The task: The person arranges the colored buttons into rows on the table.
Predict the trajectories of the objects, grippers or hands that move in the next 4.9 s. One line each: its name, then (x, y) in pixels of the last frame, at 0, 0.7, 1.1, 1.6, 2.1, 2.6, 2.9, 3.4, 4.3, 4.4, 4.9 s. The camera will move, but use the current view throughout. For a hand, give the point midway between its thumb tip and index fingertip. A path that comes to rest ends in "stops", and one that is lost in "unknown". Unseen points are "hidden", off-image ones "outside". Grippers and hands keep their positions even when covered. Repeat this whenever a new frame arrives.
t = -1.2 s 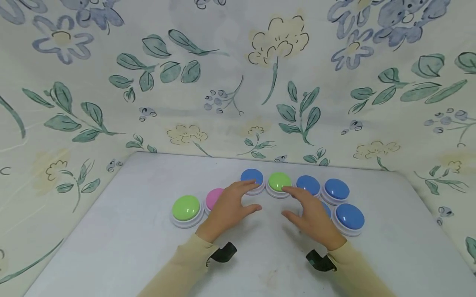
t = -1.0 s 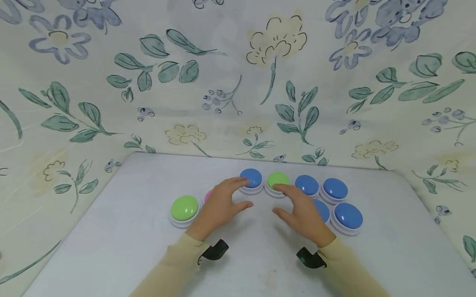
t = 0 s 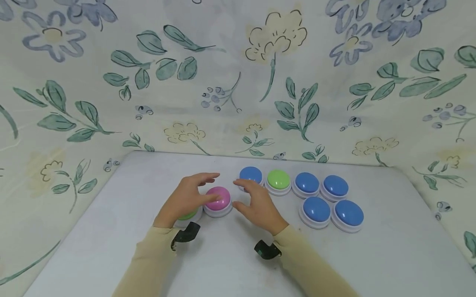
pink button with white base: (218, 200) (218, 200) (218, 200) (217, 201) (218, 201) (218, 199) (218, 195) (220, 193) (232, 193) (234, 193) (245, 194)
left hand: (208, 185) (204, 192) (204, 196) (203, 198) (205, 198) (206, 197) (206, 194) (208, 191) (220, 191) (221, 191) (232, 192)
right hand: (221, 191) (211, 196) (210, 199) (209, 199) (208, 199) (208, 197) (209, 194) (210, 192) (221, 192) (223, 192) (234, 194)

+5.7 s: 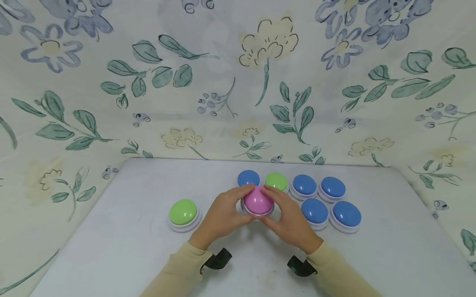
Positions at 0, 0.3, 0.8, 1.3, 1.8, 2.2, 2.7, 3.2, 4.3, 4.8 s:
pink button with white base: (258, 202) (264, 204) (272, 207) (275, 210) (278, 210) stops
left hand: (244, 200) (250, 202) (259, 205) (262, 207) (265, 207) (267, 207) (265, 206) (263, 204) (206, 199) (188, 202)
right hand: (246, 202) (252, 203) (261, 206) (265, 209) (268, 208) (270, 208) (269, 207) (269, 207) (236, 205) (218, 203)

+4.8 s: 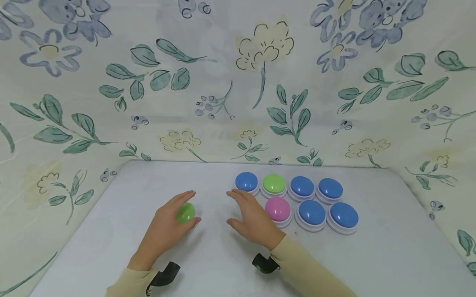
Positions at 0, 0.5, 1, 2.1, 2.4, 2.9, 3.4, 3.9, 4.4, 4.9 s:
green button with white base: (181, 215) (181, 215) (181, 215) (182, 216) (182, 216) (181, 216) (182, 216) (184, 212) (192, 211) (202, 211)
left hand: (186, 204) (176, 204) (170, 208) (171, 213) (171, 212) (171, 211) (171, 211) (173, 208) (181, 208) (190, 208)
right hand: (215, 205) (198, 204) (176, 210) (175, 213) (175, 213) (174, 212) (174, 212) (176, 209) (184, 208) (194, 207)

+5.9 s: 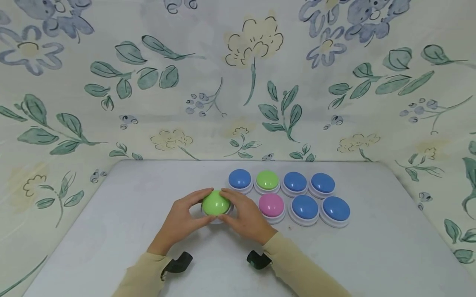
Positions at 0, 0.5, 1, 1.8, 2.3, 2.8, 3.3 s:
green button with white base: (216, 205) (223, 205) (228, 204) (234, 205) stops
left hand: (203, 203) (210, 202) (216, 201) (223, 202) (225, 202) stops
right hand: (208, 203) (215, 202) (221, 201) (227, 201) (229, 201) unknown

